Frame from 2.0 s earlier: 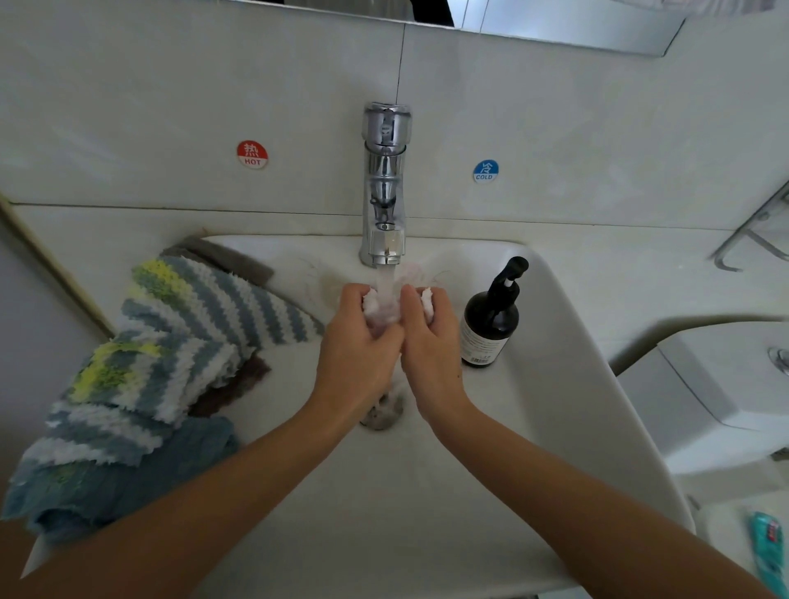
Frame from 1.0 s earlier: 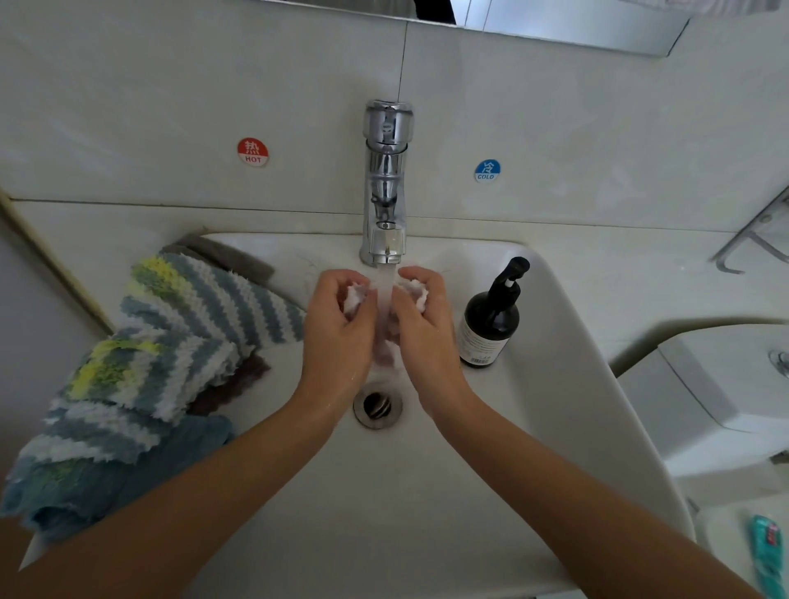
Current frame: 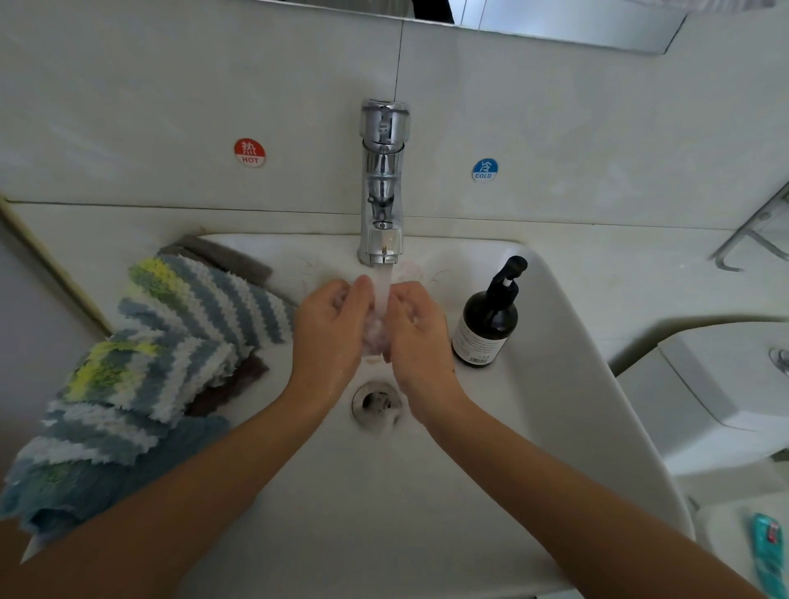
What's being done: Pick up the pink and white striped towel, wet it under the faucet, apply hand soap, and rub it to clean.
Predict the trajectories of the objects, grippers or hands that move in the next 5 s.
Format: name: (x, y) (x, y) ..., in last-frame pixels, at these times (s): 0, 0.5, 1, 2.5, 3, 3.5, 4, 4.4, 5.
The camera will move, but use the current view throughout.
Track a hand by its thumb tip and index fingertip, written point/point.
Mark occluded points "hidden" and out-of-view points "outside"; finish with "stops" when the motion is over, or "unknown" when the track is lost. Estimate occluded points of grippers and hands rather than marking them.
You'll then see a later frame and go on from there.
pink and white striped towel: (375, 329) (393, 307) (382, 318) (390, 312) (384, 337) (396, 324) (368, 299) (385, 307) (375, 297)
left hand: (364, 274)/(366, 311) (393, 278)/(377, 277) (372, 274)/(395, 303) (374, 281)/(379, 284) (366, 278)/(392, 313) (388, 281)/(391, 300) (354, 265)/(351, 260) (373, 295)/(383, 273) (373, 287)/(377, 273)
right hand: (385, 295)/(370, 303) (397, 319)/(392, 274) (378, 282)/(373, 310) (387, 279)/(386, 276) (384, 279)/(366, 323) (401, 283)/(390, 285) (373, 271)/(354, 287) (390, 291)/(379, 275) (388, 280)/(373, 297)

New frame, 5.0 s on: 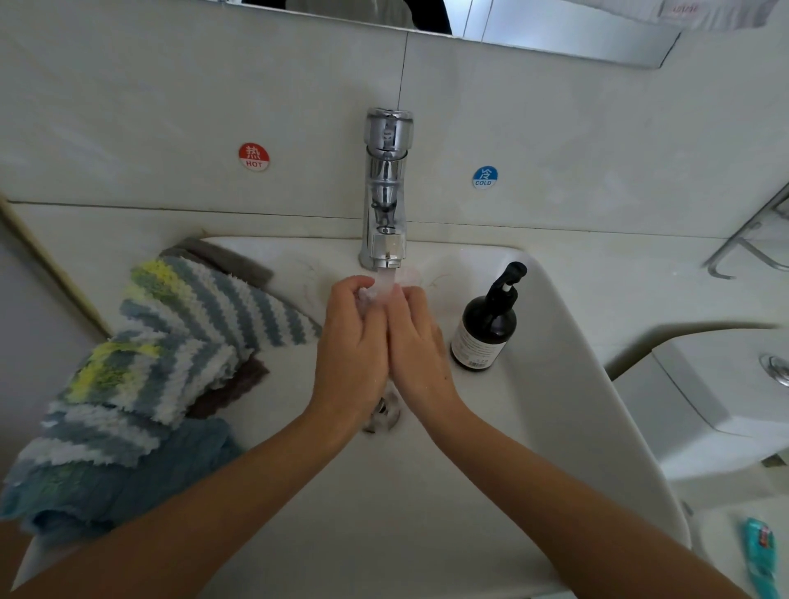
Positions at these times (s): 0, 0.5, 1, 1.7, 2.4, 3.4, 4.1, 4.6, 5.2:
pink and white striped towel: (377, 300) (395, 333) (378, 312) (389, 311) (389, 334) (401, 343) (395, 339) (381, 317) (392, 323)
left hand: (376, 291)/(379, 277) (384, 288)/(392, 319) (367, 269)/(364, 256) (374, 269)/(381, 284) (377, 294)/(395, 323) (394, 298)/(394, 327) (390, 295)/(396, 310) (367, 286)/(379, 289) (404, 295)/(408, 323)
right hand: (390, 284)/(375, 301) (400, 281)/(386, 326) (383, 278)/(372, 302) (386, 293)/(381, 278) (394, 286)/(374, 327) (426, 231)/(431, 204) (396, 214)/(413, 155) (380, 306)/(368, 292) (411, 283)/(405, 325)

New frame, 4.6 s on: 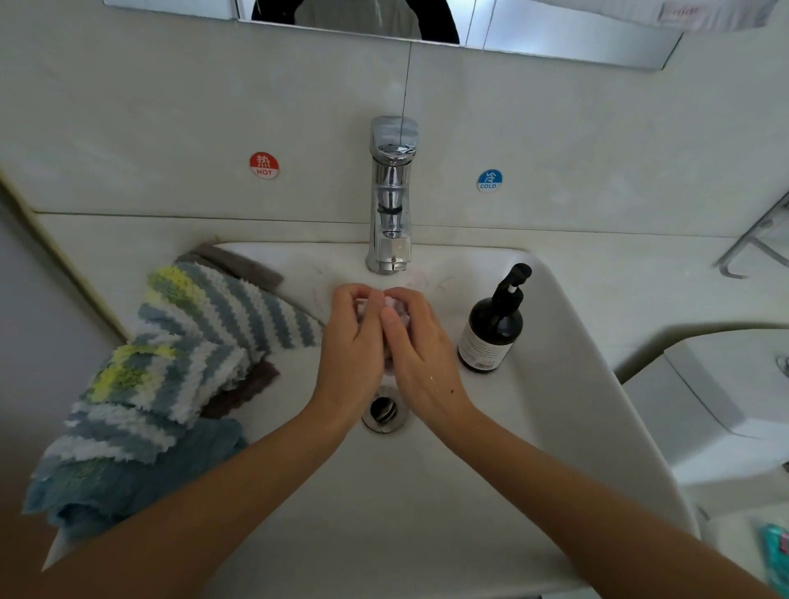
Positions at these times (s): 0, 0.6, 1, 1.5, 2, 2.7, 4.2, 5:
pink and white striped towel: (387, 319) (398, 324) (401, 323) (404, 322) (442, 324) (443, 310) (411, 322) (413, 360)
left hand: (374, 288)/(385, 291) (409, 296)/(414, 324) (381, 294)/(408, 330) (381, 298)/(390, 290) (407, 290)/(435, 315) (413, 289)/(417, 322) (416, 287)/(387, 295) (372, 298)/(359, 337)
right hand: (386, 307)/(375, 295) (417, 285)/(411, 326) (407, 291)/(403, 335) (413, 283)/(403, 292) (412, 284)/(392, 336) (416, 286)/(391, 323) (415, 268)/(425, 289) (423, 309)/(441, 324)

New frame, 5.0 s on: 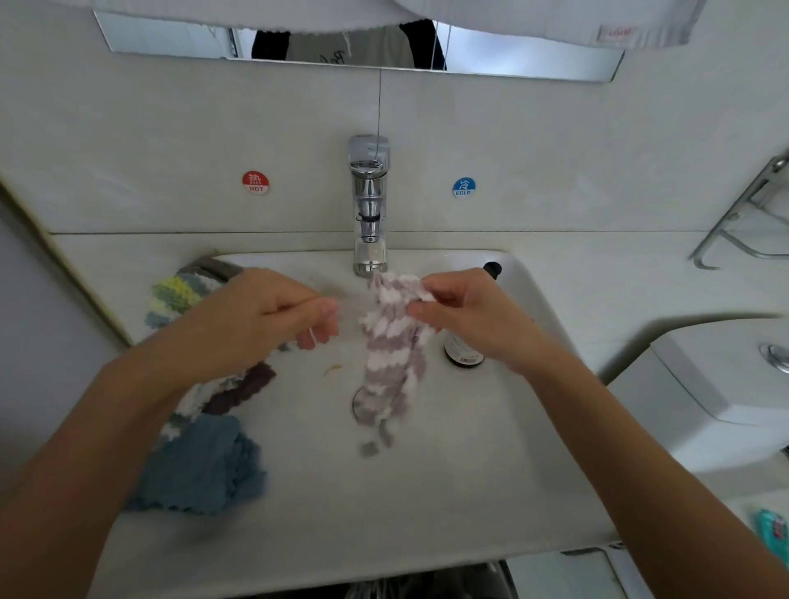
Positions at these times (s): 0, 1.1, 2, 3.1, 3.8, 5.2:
pink and white striped towel: (393, 352) (361, 324) (349, 312) (350, 338) (352, 336) (383, 353)
left hand: (347, 293)/(341, 331) (318, 258)/(322, 278) (251, 233)/(257, 254) (223, 286)/(251, 261) (233, 295)/(246, 264) (282, 298)/(294, 321)
right hand: (400, 305)/(418, 319) (391, 308)/(400, 302) (438, 318)/(427, 290) (454, 299)/(446, 262) (457, 308)/(444, 295) (454, 288)/(453, 306)

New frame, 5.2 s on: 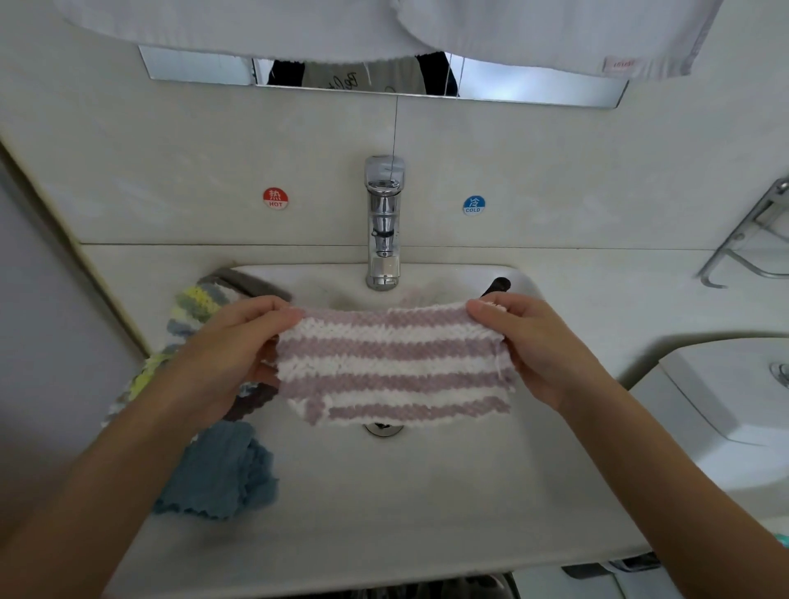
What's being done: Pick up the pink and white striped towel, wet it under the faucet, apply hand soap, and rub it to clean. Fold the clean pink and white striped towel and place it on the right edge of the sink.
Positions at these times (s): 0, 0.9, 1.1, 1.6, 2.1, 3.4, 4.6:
pink and white striped towel: (394, 364) (471, 357) (501, 351) (593, 373) (582, 364) (582, 365) (535, 294)
left hand: (299, 309)/(310, 331) (448, 354)/(472, 317) (447, 341)/(444, 301) (562, 353)/(575, 332) (575, 361)/(560, 320) (592, 388)/(569, 341) (527, 388)/(535, 354)
right hand: (464, 302)/(464, 320) (459, 333)/(450, 313) (512, 330)/(501, 312) (612, 335)/(621, 286) (594, 346)/(588, 306) (592, 381)/(583, 346) (544, 340)/(532, 322)

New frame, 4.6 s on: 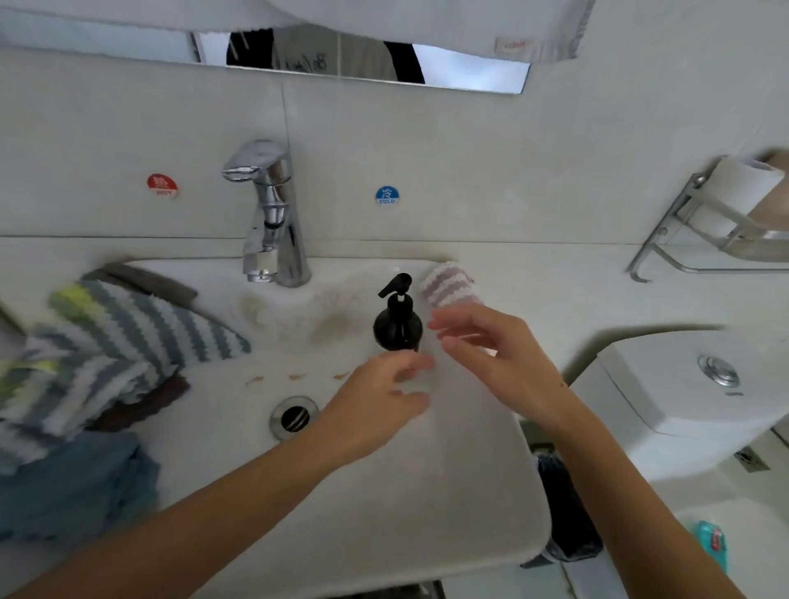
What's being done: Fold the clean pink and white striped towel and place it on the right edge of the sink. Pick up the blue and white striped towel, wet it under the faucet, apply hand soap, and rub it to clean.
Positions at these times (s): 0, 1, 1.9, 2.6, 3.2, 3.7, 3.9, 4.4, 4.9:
blue and white striped towel: (55, 395) (104, 399) (327, 380) (306, 366) (306, 366) (308, 369) (320, 358) (304, 358) (331, 354)
left hand: (425, 390)/(438, 354) (23, 373)/outside (296, 352)/(299, 311) (281, 308)/(292, 294) (275, 308)/(290, 302) (279, 309)/(284, 303) (281, 300)/(294, 293) (268, 301)/(283, 294) (286, 304)/(302, 298)
right hand: (443, 339)/(427, 321) (235, 402)/(220, 397) (297, 360)/(277, 316) (287, 281)/(289, 248) (231, 167)/(240, 152) (228, 140)/(236, 140) stops

